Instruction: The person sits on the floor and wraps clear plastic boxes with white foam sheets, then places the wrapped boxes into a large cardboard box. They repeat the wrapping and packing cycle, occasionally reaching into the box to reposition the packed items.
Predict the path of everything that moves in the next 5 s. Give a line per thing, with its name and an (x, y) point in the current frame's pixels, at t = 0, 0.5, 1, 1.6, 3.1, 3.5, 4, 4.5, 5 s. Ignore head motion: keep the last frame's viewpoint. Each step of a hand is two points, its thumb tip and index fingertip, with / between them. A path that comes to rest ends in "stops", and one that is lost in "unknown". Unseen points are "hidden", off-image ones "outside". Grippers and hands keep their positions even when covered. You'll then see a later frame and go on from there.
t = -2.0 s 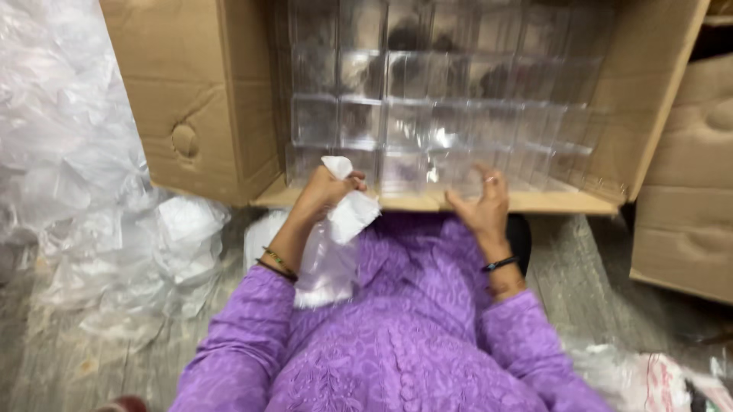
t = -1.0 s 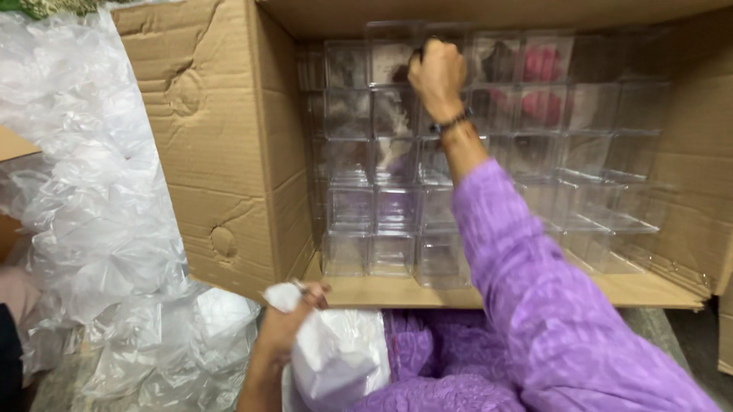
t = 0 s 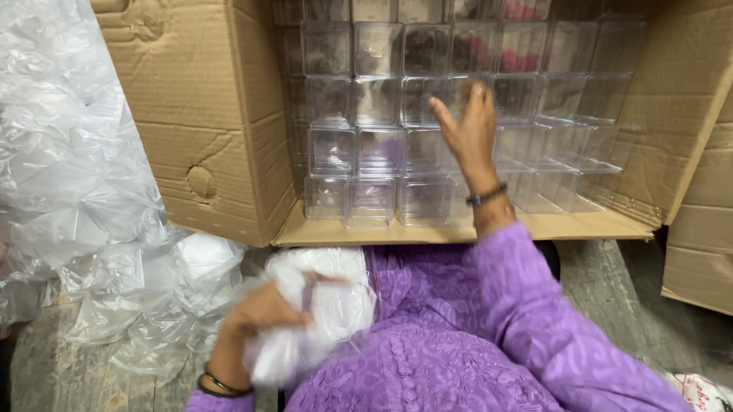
crumpled white plastic wrap: (292, 332) (299, 315) (291, 303) (340, 315) (364, 331) (368, 348) (374, 325) (368, 332) (307, 311)
clear plastic lid: (441, 103) (437, 98) (499, 176) (480, 224) (490, 249) stops
clear plastic box: hidden hidden (327, 247) (370, 273) (397, 318) (410, 326) (400, 300) (435, 314) (538, 200)
left hand: (316, 329)/(341, 284) (307, 299)/(339, 241) (278, 256)/(312, 221) (335, 250)/(340, 227) (373, 271)/(384, 247) (400, 332)/(381, 243) (390, 272)/(390, 239) (395, 303)/(389, 262) (326, 247)/(322, 253)
right hand: (429, 104)/(462, 90) (422, 97)/(465, 65) (516, 171)/(529, 148) (457, 212)/(498, 195) (398, 332)/(399, 257) (419, 320)/(419, 258) (417, 304)/(405, 253) (449, 293)/(443, 241) (519, 195)/(540, 175)

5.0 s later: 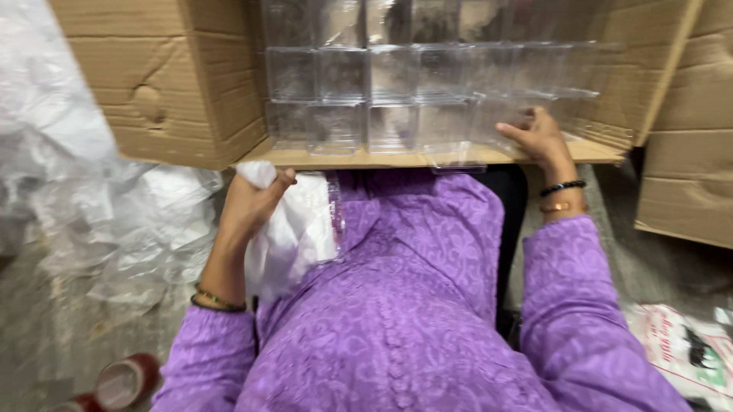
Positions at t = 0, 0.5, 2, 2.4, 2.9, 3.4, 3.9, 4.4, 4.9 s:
crumpled white plastic wrap: (273, 240) (308, 164) (337, 241) (319, 236) (328, 252) (331, 250) (323, 246) (327, 245) (327, 257)
clear plastic lid: (455, 158) (450, 151) (343, 180) (339, 196) (333, 199) (328, 196) (330, 195) (333, 208) (326, 209)
clear plastic box: (512, 124) (485, 124) stops
clear plastic box: hidden (307, 125) (345, 177) (343, 191) (342, 192) (342, 188) (336, 187) (340, 198) (339, 197)
left hand: (290, 175)/(288, 183) (318, 126)/(305, 127) (348, 200)/(339, 138) (326, 178)/(346, 149) (355, 234)/(336, 148) (350, 216)/(333, 145) (344, 214)/(334, 151) (355, 227)/(337, 148) (352, 238)/(332, 148)
right hand: (497, 128)/(521, 109) (433, 159)/(465, 142) (358, 211)/(377, 156) (366, 236)/(358, 163) (366, 239)/(360, 170) (354, 227)/(356, 161) (350, 223)/(350, 157) (363, 210)/(366, 166) (360, 245)/(377, 178)

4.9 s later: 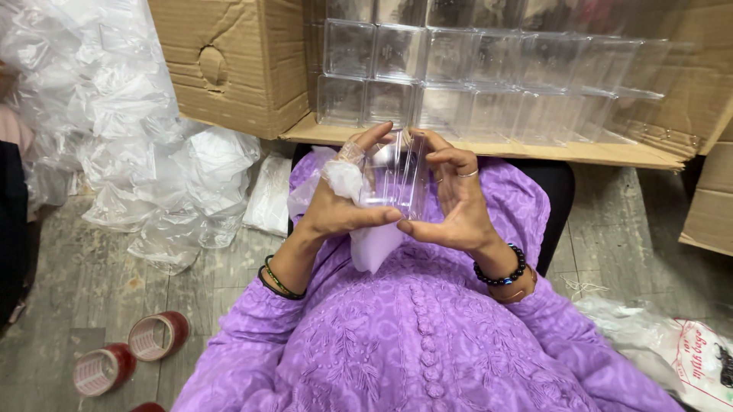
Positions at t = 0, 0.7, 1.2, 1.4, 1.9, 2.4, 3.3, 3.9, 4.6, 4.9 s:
crumpled white plastic wrap: (369, 235) (373, 241) (360, 221) (365, 230) (343, 216) (276, 209) (296, 253) (256, 281) (295, 247) (294, 261)
packet of white plastic sheets: (268, 196) (268, 196) (268, 196) (268, 196) (268, 196) (280, 201) (292, 206) (276, 183) (276, 171) (272, 170)
clear plastic lid: (410, 175) (410, 179) (392, 164) (390, 163) hidden hidden hidden hidden hidden hidden
clear plastic box: (392, 175) (391, 180) (380, 167) (380, 165) (382, 154) (434, 98) (410, 114) (456, 112) stops
left hand: (396, 218)/(385, 126) (402, 227)/(393, 132) (376, 166)/(374, 127) (391, 184)/(375, 126) (349, 115)/(394, 142) (283, 162)/(293, 151) (289, 205)/(290, 207) (215, 212)/(213, 197) (264, 209)/(261, 202) (264, 226)/(270, 239)
right hand: (402, 227)/(430, 160) (403, 231)/(431, 158) (406, 220)/(400, 155) (406, 225)/(402, 157) (413, 180)/(400, 131) (427, 137)/(443, 81) (424, 133)/(427, 99) (366, 192)/(346, 178) (339, 161)/(340, 157) (331, 161)/(324, 164)

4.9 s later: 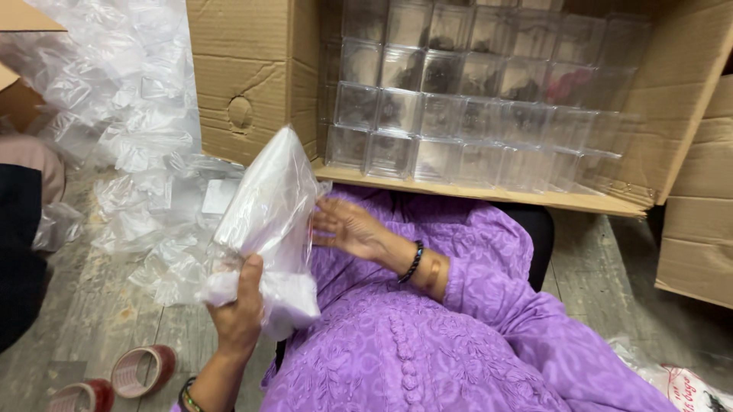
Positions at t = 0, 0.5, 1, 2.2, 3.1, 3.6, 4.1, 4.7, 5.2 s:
crumpled white plastic wrap: (281, 298) (222, 299) (253, 314) (346, 276) (339, 277) (332, 271) (349, 256) (389, 258) (389, 284)
packet of white plastic sheets: (271, 206) (291, 212) (341, 258) (368, 261) stops
clear plastic box: hidden hidden hidden (511, 5) (575, 210) (568, 213) (599, 194) (430, 222) (422, 232)
left hand: (256, 260)/(260, 274) (244, 262)/(251, 250) (276, 283)/(274, 276) (378, 249)/(385, 261) (373, 245)/(381, 256) (368, 244)/(377, 258) (387, 228)/(387, 227) (423, 239)/(423, 173) (422, 276)/(427, 198)
right hand: (325, 205)/(318, 208) (293, 210)/(290, 166) (378, 240)/(377, 207) (480, 14)/outside (562, 214)/(585, 197) (546, 220)/(592, 190) (567, 198)/(624, 171) (450, 255)/(480, 187) (430, 283)/(457, 210)

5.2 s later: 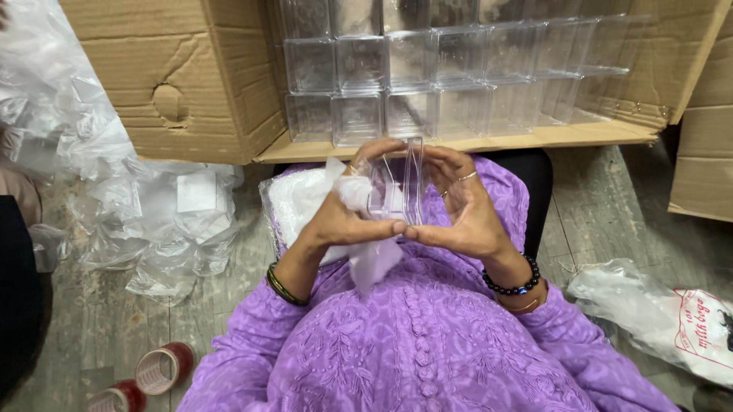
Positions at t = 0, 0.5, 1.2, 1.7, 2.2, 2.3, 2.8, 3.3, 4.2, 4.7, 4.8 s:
crumpled white plastic wrap: (369, 243) (357, 240) (361, 235) (304, 199) (319, 196) (315, 195) (329, 209) (324, 216) (317, 205) (327, 213) (330, 211)
clear plastic box: (395, 183) (379, 206) (379, 191) (587, 99) (570, 124) (560, 122) hidden hidden hidden hidden hidden
clear plastic box: hidden hidden hidden hidden hidden hidden outside outside (602, 105) hidden hidden
left hand: (401, 228)/(396, 145) (363, 181)/(392, 177) (389, 213)/(374, 147) (303, 147)/(312, 134) (327, 157)/(322, 151) (333, 160)/(323, 158) (355, 166)/(328, 170) (350, 170)/(324, 174) (347, 165)/(321, 170) (346, 179)/(321, 184) (348, 182)/(322, 188)
right hand: (412, 234)/(430, 152) (396, 255)/(396, 193) (392, 223)/(394, 165) (566, 111)/(618, 79) (565, 132)/(579, 116) (561, 136)/(577, 121) outside outside (584, 124)/(635, 83) outside outside

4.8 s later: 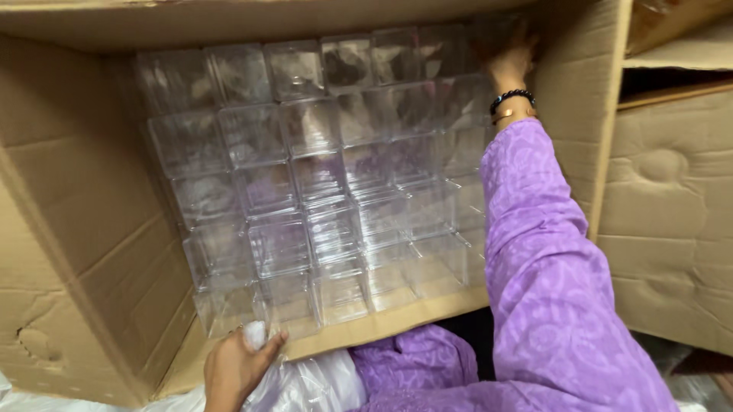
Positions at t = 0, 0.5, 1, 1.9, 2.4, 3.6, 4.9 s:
crumpled white plastic wrap: (266, 375) (257, 373) outside (148, 247) (172, 209) (197, 199) (214, 407)
clear plastic box: (291, 304) (291, 304) (291, 304) (291, 304) (291, 304) (291, 304) (303, 314)
clear plastic box: (499, 41) (325, 202) (237, 301) (227, 315) (227, 315) (227, 315) (246, 312)
left hand: (284, 335)/(254, 343) (265, 323)/(253, 325) (200, 359)/(194, 350) (166, 176)/(139, 186) (201, 146)/(171, 164) (209, 135)/(185, 154) (235, 332)/(218, 346)
right hand: (470, 34)/(530, 4) (327, 221)/(342, 171) (251, 321)/(228, 296) (473, 106)/(502, 92) (468, 95)/(525, 66) (365, 102)/(379, 79) (304, 320)/(329, 267)

